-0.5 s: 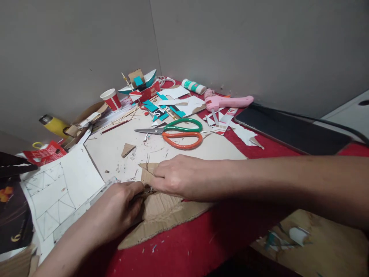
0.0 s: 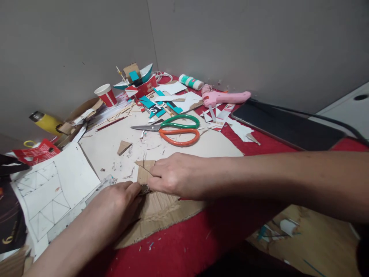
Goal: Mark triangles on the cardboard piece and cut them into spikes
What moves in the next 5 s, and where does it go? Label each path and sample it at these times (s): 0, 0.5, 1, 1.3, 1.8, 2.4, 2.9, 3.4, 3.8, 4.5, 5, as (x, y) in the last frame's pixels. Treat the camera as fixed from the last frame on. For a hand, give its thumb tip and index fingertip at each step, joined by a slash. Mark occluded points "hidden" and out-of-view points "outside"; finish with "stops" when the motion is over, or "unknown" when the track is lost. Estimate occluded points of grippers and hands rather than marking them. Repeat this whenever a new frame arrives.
large brown cardboard piece with pointed ends: (160, 211) (162, 210) (168, 212) (168, 209) (159, 210) (128, 198) (127, 203) (136, 219) (160, 231) (166, 231) (167, 232)
left hand: (135, 199)/(141, 203) (135, 199)/(141, 204) (154, 248)/(151, 227) (149, 235)/(154, 231) (140, 229)/(144, 218) (80, 193)/(87, 169) (94, 187)/(91, 167) (108, 188)/(110, 168) (139, 193)/(136, 169) (139, 189)/(147, 179) (126, 179)/(136, 173)
right hand: (160, 183)/(158, 189) (162, 190)/(161, 192) (165, 194)/(163, 194) (165, 216)/(164, 197) (171, 216)/(156, 198) (142, 213)/(132, 189) (143, 220)/(125, 179) (140, 218)/(129, 189) (143, 187)/(150, 195) (146, 185)/(148, 191) (147, 185)/(146, 191)

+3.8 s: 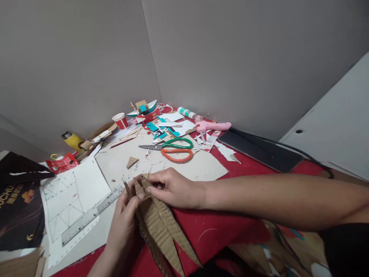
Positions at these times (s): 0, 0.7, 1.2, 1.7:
large brown cardboard piece with pointed ends: (160, 225) (165, 228) stops
left hand: (145, 193)/(143, 177) (146, 191)/(151, 186) (136, 183)/(143, 181) (138, 184)/(145, 179)
right hand: (148, 190)/(153, 197) (151, 190)/(152, 196) (151, 191)/(150, 196) (149, 191)/(142, 193)

